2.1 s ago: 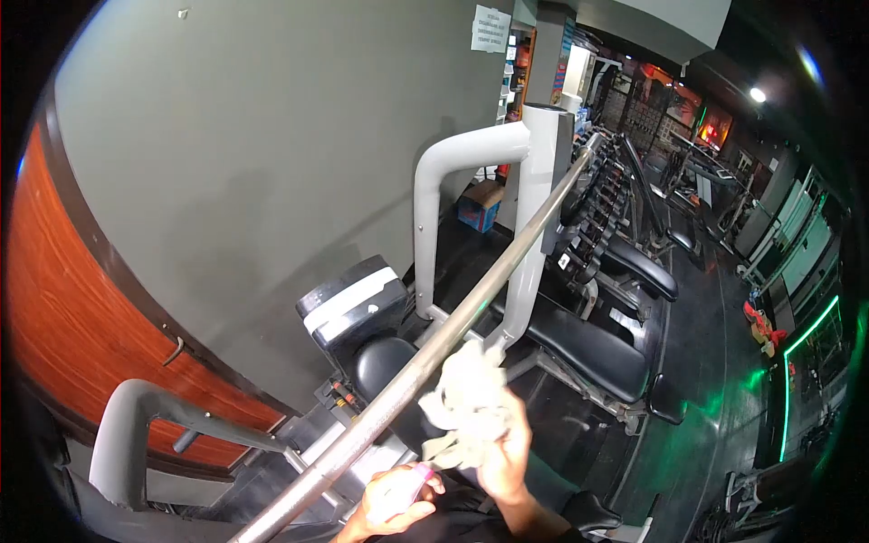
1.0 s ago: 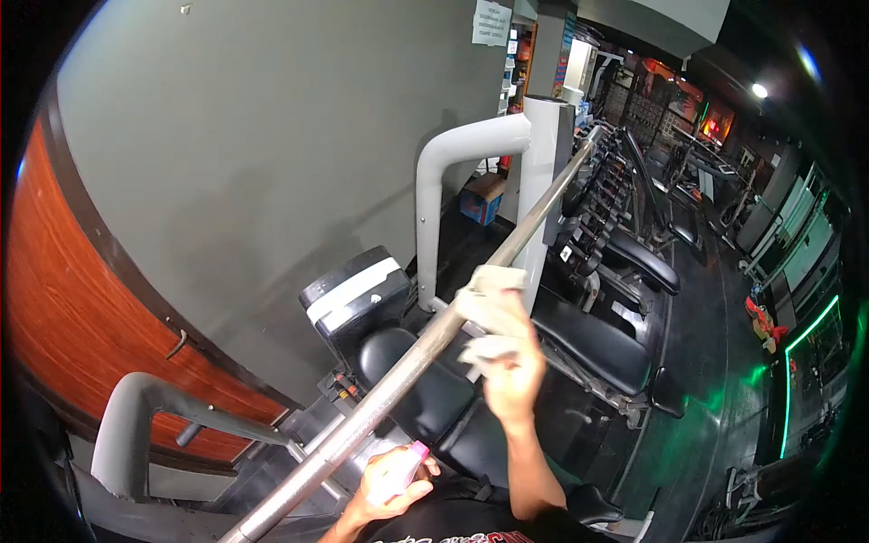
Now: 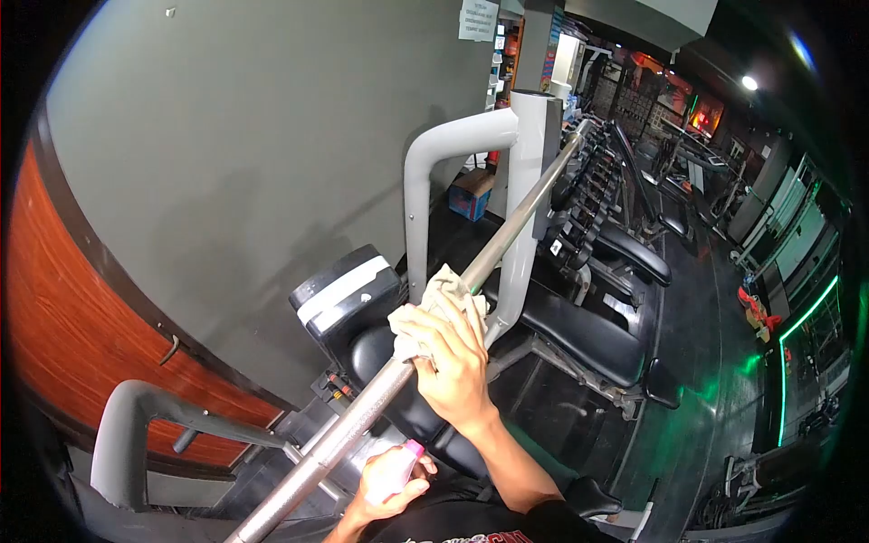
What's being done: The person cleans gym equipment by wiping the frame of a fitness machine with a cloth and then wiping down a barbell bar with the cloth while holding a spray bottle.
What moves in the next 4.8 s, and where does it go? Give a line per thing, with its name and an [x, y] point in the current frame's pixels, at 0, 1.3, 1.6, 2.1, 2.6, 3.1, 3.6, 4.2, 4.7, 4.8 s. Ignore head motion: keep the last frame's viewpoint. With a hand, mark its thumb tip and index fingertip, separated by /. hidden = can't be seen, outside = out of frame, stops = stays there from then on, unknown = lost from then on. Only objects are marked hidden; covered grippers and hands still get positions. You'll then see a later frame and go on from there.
cream cleaning cloth: [440, 312] [444, 358] [436, 385] [413, 361] [450, 297] [467, 373] [420, 314] [509, 257] [457, 302] [471, 354]
pink-capped spray bottle: [396, 470] [385, 471] [387, 469] [385, 465] [396, 459] [400, 453] [396, 455] [406, 456] [398, 457] [397, 451]
left hand: [432, 480]/[427, 461] [417, 480]/[413, 461] [421, 480]/[415, 458] [415, 474]/[409, 446] [428, 469]/[423, 444] [429, 465]/[424, 435] [426, 465]/[423, 440] [435, 468]/[431, 443] [428, 467]/[424, 445] [427, 463]/[423, 441]
right hand: [419, 350]/[406, 327] [447, 391]/[443, 375] [468, 360]/[453, 356] [434, 374]/[433, 353] [448, 340]/[435, 320] [489, 399]/[504, 371] [423, 363]/[414, 346] [518, 287]/[516, 262] [475, 337]/[474, 324] [475, 347]/[469, 341]

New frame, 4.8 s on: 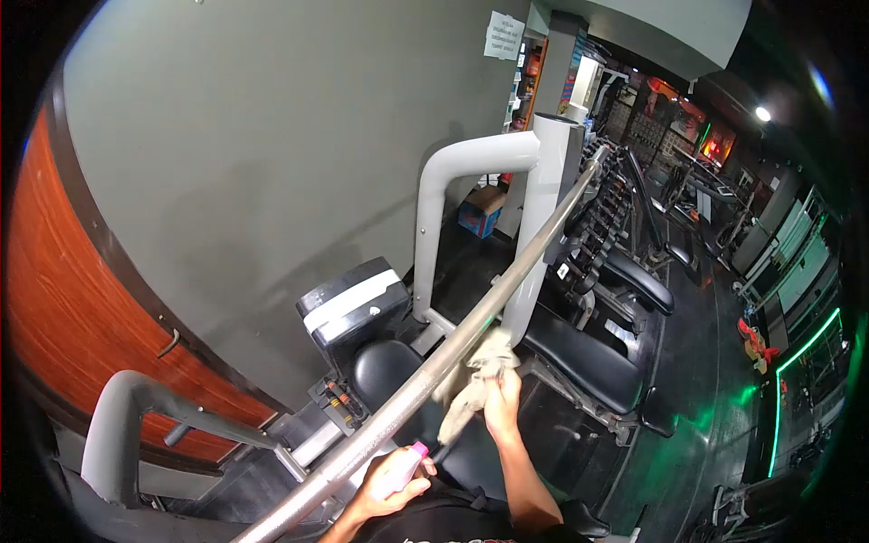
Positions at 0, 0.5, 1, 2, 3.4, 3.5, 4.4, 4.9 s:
cream cleaning cloth: [479, 377] [467, 293] [525, 331] [524, 369] [511, 371] [510, 319] [497, 278] [453, 382]
right hand: [484, 371]/[479, 365] [508, 299]/[493, 290] [541, 334]/[550, 312] [579, 304]/[563, 290] [519, 360]/[522, 338] [520, 310]/[522, 289] [503, 290]/[498, 273] [465, 381]/[461, 364]

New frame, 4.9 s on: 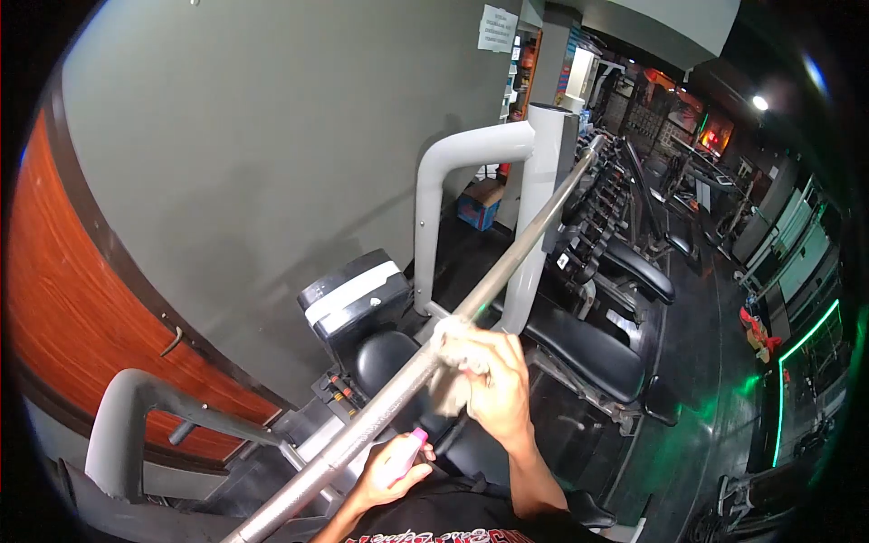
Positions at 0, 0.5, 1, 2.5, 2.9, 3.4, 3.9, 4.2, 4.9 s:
cream cleaning cloth: [452, 364] [475, 306] [531, 259] [462, 324] [536, 306] [479, 344] [488, 262] [477, 305] [475, 266]
right hand: [464, 363]/[460, 346] [475, 317]/[477, 301] [545, 244]/[546, 228] [502, 312]/[478, 299] [545, 318]/[554, 294] [471, 360]/[475, 339] [485, 271]/[482, 254] [481, 318]/[475, 304] [475, 262]/[484, 269]

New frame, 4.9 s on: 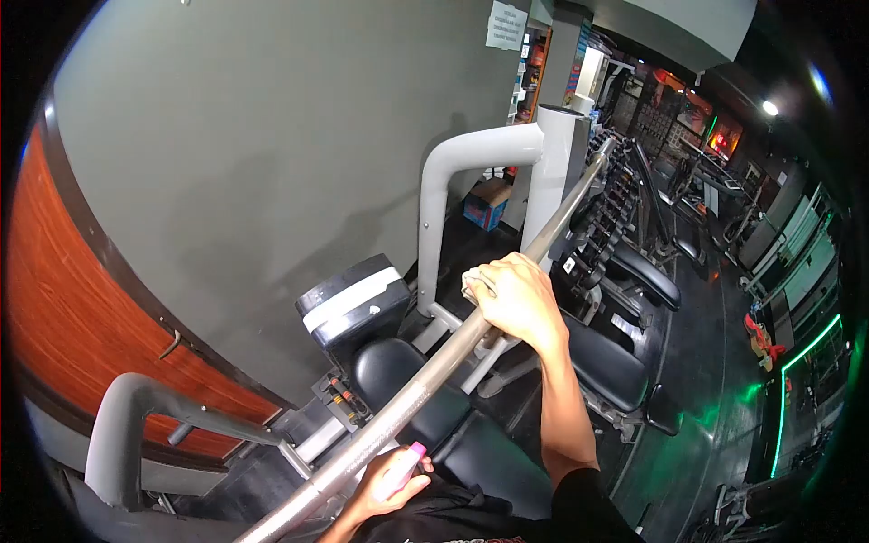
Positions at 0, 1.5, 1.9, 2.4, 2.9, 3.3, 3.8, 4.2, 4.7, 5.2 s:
cream cleaning cloth: [477, 285] [453, 438] [470, 292] [388, 429] [481, 335] [368, 483] [420, 400] [359, 515] [432, 418] [376, 498]
pink-capped spray bottle: [401, 471] [408, 495] [403, 510] [392, 529] outside outside outside outside outside outside
left hand: [429, 481]/[424, 452] [440, 503]/[436, 484] [436, 518]/[432, 500] [423, 536]/[418, 520] outside outside outside outside outside outside
right hand: [477, 282]/[486, 287] [473, 422]/[464, 405] [472, 293]/[479, 293] [345, 466]/[346, 455] [476, 351]/[474, 324] [382, 477]/[378, 462] [403, 415]/[403, 389] [379, 496]/[370, 484] [373, 417]/[377, 406] [390, 498]/[387, 491]

